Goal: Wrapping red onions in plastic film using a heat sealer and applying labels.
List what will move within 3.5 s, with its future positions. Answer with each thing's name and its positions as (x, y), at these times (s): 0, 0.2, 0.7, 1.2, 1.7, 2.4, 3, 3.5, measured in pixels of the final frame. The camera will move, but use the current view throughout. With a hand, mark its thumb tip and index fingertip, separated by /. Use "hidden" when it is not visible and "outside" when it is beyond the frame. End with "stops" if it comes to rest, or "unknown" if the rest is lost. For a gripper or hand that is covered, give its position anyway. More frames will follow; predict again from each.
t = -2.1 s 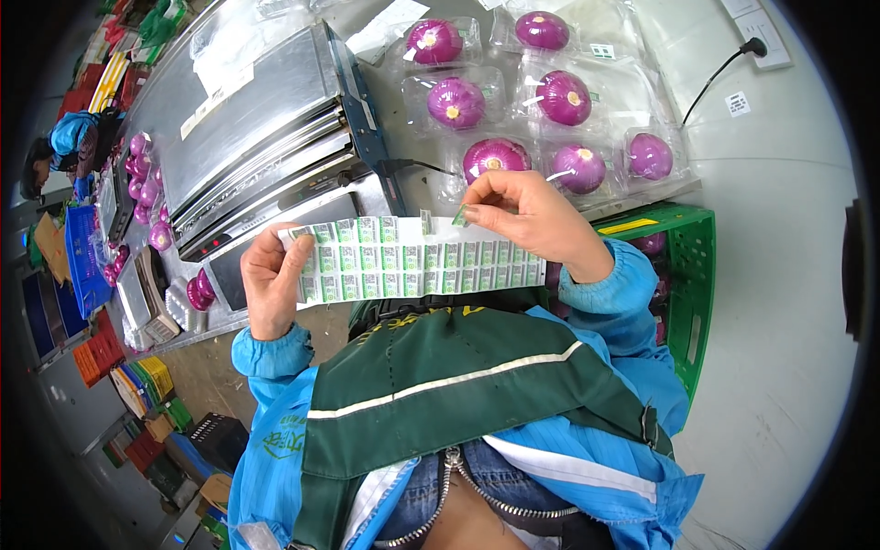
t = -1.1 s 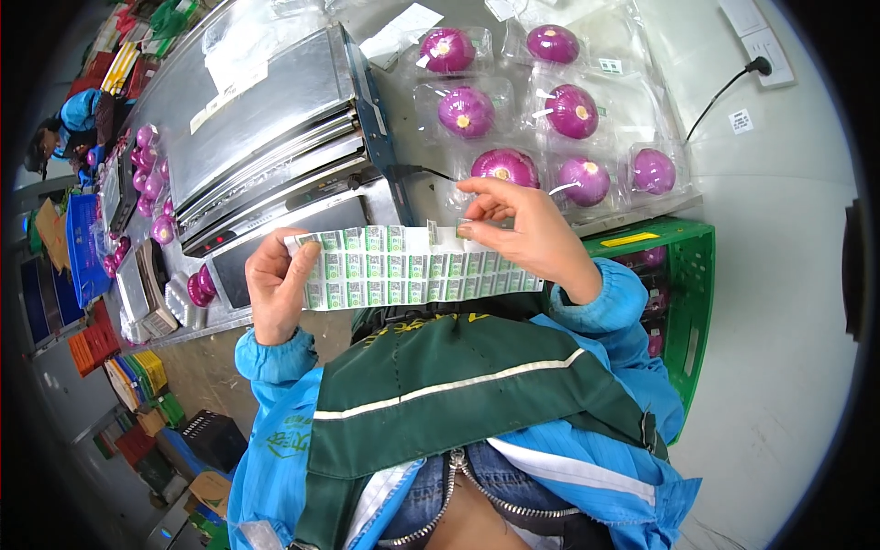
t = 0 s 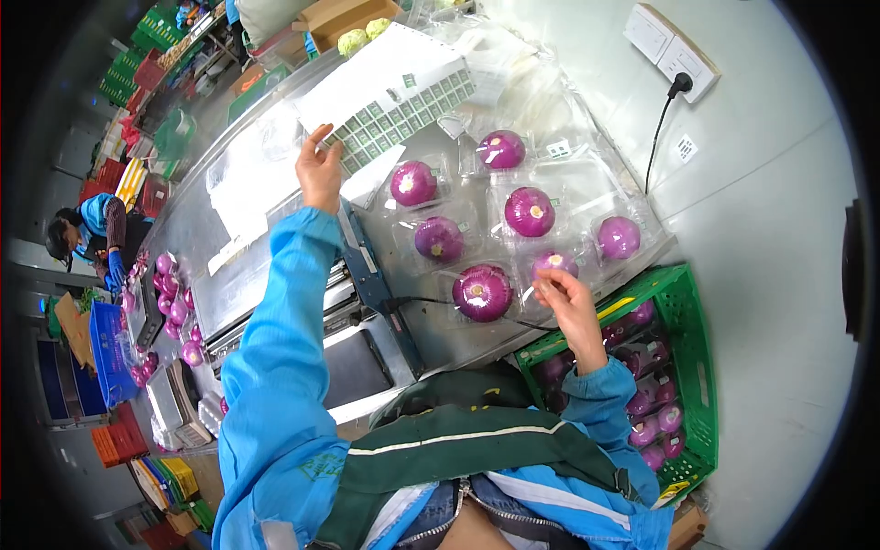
sheet of green and white labels: (386, 96) (373, 107) (377, 125) stops
small green label sticker: hidden hidden hidden hidden (494, 294) (512, 328) hidden hidden
wrapped tray with large dark red onion: (483, 293) (483, 293) (483, 293) (485, 294) (461, 314) (470, 346) (590, 381) (638, 353)
left hand: (341, 147)/(334, 130) (346, 147)/(323, 138) (437, 277)/(422, 258) (455, 288)/(448, 293) (410, 320)/(429, 306) (421, 337)/(452, 320) (544, 390)/(551, 368) (598, 358)/(599, 352)
right hand: (542, 285)/(539, 274) (560, 299)/(558, 287) (573, 312)/(571, 300) (507, 317)/(519, 307) (550, 287)/(553, 269) (530, 339)/(534, 308) (626, 394)/(614, 371) (655, 357)/(646, 343)

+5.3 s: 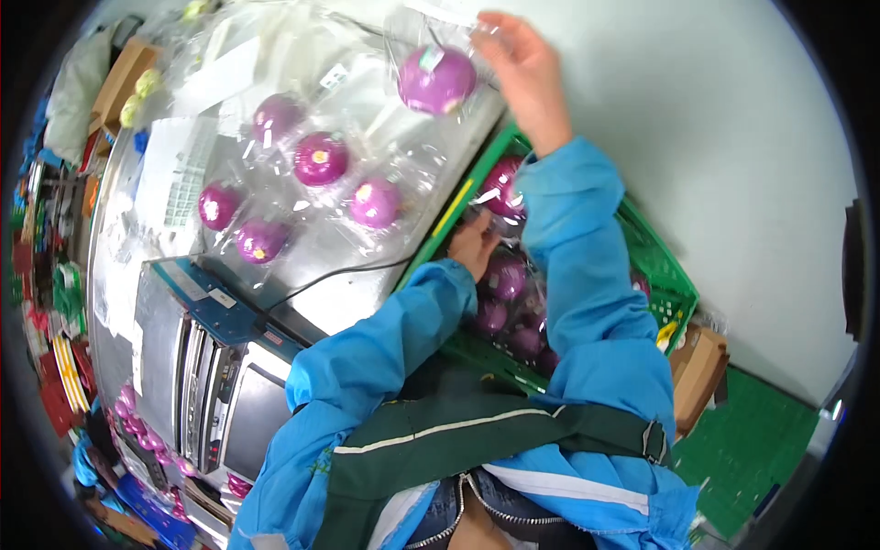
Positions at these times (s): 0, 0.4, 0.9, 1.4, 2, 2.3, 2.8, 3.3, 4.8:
wrapped tray with light purple onion: (437, 78) (566, 253) (553, 228) stops
wrapped tray with light purple onion: (374, 202) (374, 202) (374, 202) (375, 205) (413, 190) (584, 274) (585, 258) (615, 267) (589, 266)
wrapped tray with magenta onion: (320, 158) (320, 158) (320, 158) (320, 158) (320, 158) (320, 158) (336, 162) (314, 162) (651, 333)
left hand: (485, 220)/(489, 216) (472, 208)/(478, 210) (516, 233)/(519, 244) (342, 223)/(324, 216) (313, 239)/(323, 208) (270, 179)/(262, 181) (286, 163)/(286, 188) (242, 198)/(259, 178) (570, 227)/(587, 222)
right hand: (469, 59)/(478, 40) (611, 212)/(600, 208) (598, 210)/(603, 205) (411, 170)/(422, 162) (488, 187)/(485, 151) (628, 253)/(613, 237) (616, 244)/(608, 240) (555, 260)/(552, 241) (661, 339)/(651, 312)

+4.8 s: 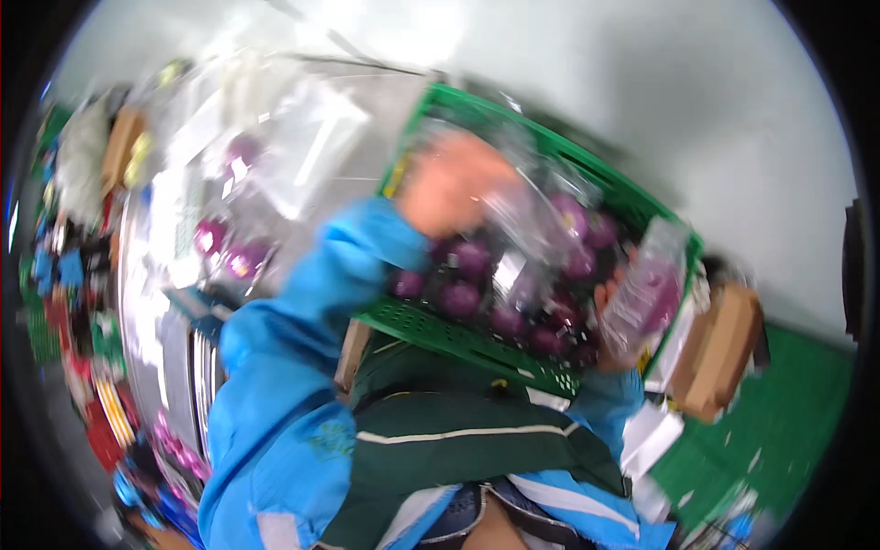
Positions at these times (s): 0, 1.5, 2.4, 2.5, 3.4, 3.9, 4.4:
wrapped tray with light purple onion: (543, 223) (563, 220) stops
wrapped tray with magenta onion: (649, 291) (610, 248) stops
wrapped tray with red onion: (242, 155) (248, 151) (423, 105) (543, 171) (645, 268) stops
left hand: (486, 181)/(504, 171) (219, 156)/(225, 158) (405, 195)/(390, 135) (511, 250)/(490, 167) (584, 280)/(583, 290) (274, 258)/(265, 254) (224, 266)/(232, 269)
right hand: (660, 297)/(644, 266) (648, 237)/(643, 229) (470, 246)/(478, 206) (539, 249)/(531, 218) (635, 305)/(619, 297) (380, 199)/(375, 193) (275, 228)/(280, 217)

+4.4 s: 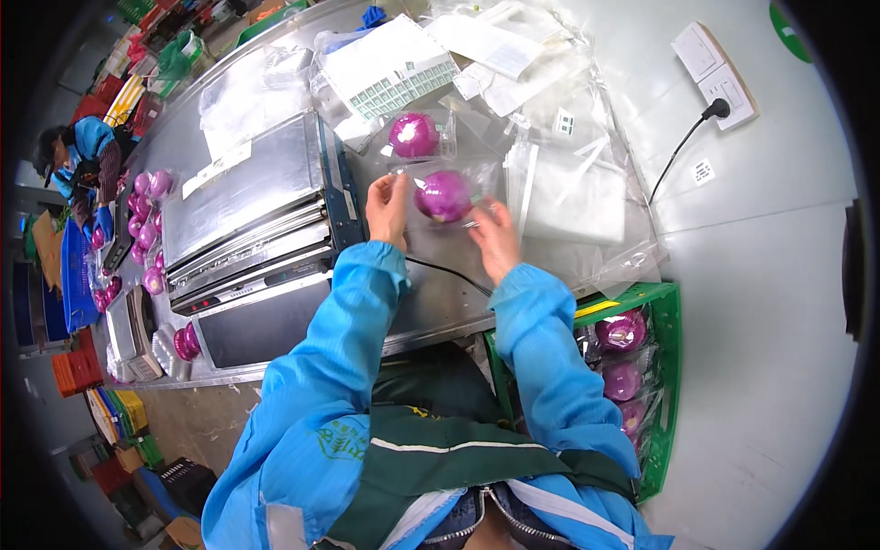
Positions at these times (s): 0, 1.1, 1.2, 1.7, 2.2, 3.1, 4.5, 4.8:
wrapped tray with purple onion: (443, 195) (541, 343) (544, 347) (549, 362) (570, 343) (540, 358) stops
wrapped tray with magenta onion: (414, 136) (412, 125) (419, 130) (498, 135) (621, 406) (547, 405) stops
left hand: (400, 175)/(393, 179) (392, 102)/(399, 115) (409, 103)/(416, 119) (457, 163)/(464, 144) (547, 389)/(585, 370) (480, 413)/(491, 389) (165, 202)/(150, 197) (170, 200)/(152, 192)
right hand: (479, 209)/(482, 200) (575, 363)/(569, 357) (577, 377)/(579, 371) (583, 355)/(587, 326) (639, 428)/(633, 402) (591, 396)/(592, 381) (176, 188)/(183, 178) (190, 185)/(196, 174)

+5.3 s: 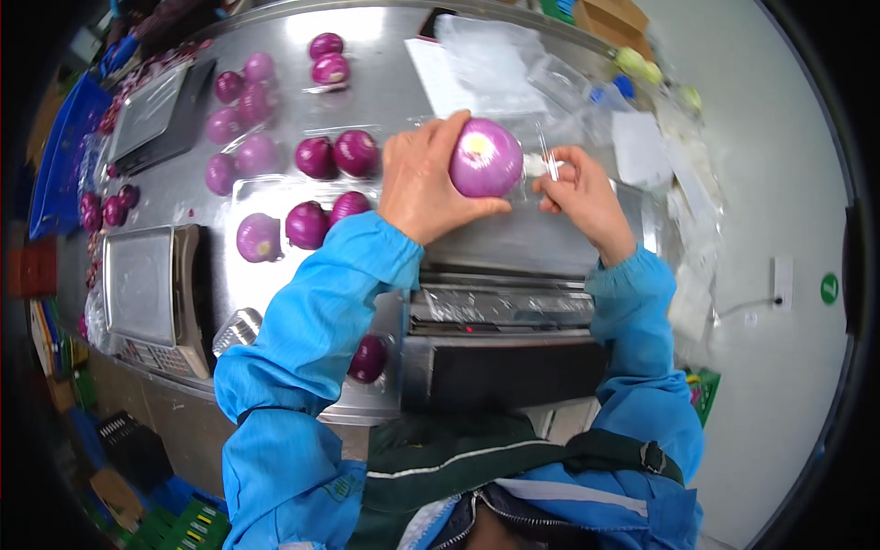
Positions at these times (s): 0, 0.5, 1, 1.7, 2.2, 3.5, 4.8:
clear tray with pale purple onion: (484, 158) (561, 240) (561, 240) (561, 239) (539, 390) (511, 455) (632, 445)
clear plastic wrapping film: hidden (546, 320) (546, 316) (553, 250) (542, 360) hidden hidden
left hand: (496, 205)/(468, 116) (516, 280)/(499, 222) (442, 321)/(424, 279) (502, 166)/(497, 170) (486, 360)/(494, 363) (508, 427)/(514, 417) (607, 444)/(608, 428)
right hand: (545, 181)/(545, 162) (614, 290)/(617, 276) (616, 307)/(616, 303) (603, 196)/(590, 190) (591, 356)/(569, 357) (529, 433)/(516, 422) (641, 456)/(638, 447)

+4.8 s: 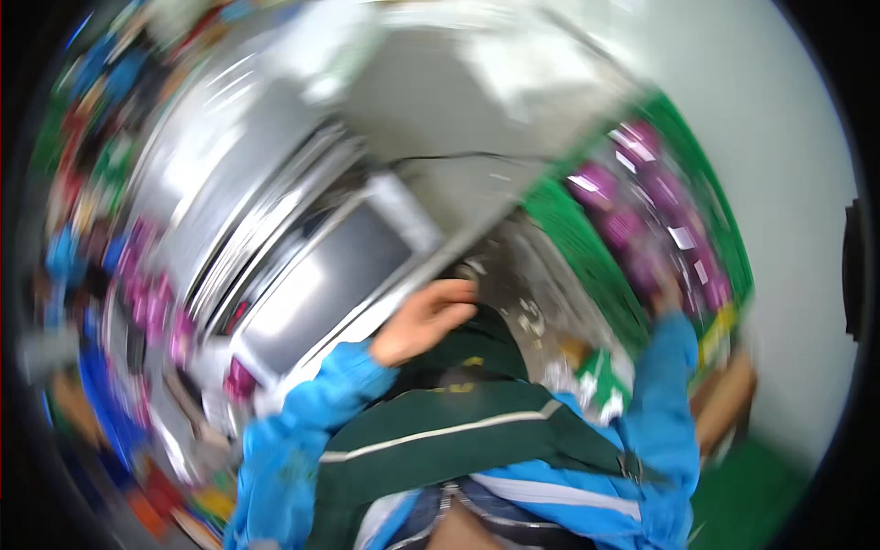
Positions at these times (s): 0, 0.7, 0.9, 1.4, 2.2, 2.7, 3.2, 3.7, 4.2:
clear tray with deep magenta onion: (157, 228) (157, 228) (157, 228) (175, 244) (156, 227) (200, 217) (184, 223) stops
clear plastic wrapping film: hidden hidden hidden hidden hidden (238, 253) (237, 255) (110, 282) (218, 228)
left hand: (468, 311)/(472, 288) (221, 321)/(223, 312) (179, 313)/(180, 308) (180, 247)/(160, 251) (171, 231)/(139, 223) (226, 230)/(186, 207) (219, 291)/(211, 286) (117, 337)/(126, 337) (185, 227)/(204, 216)
right hand: (666, 271)/(657, 263) (370, 97)/(370, 89) (179, 202)/(178, 203) (186, 219)/(190, 206) (179, 187)/(178, 174) (252, 171)/(255, 150) (289, 194)/(297, 187) (165, 142)/(160, 144) (232, 170)/(241, 172)

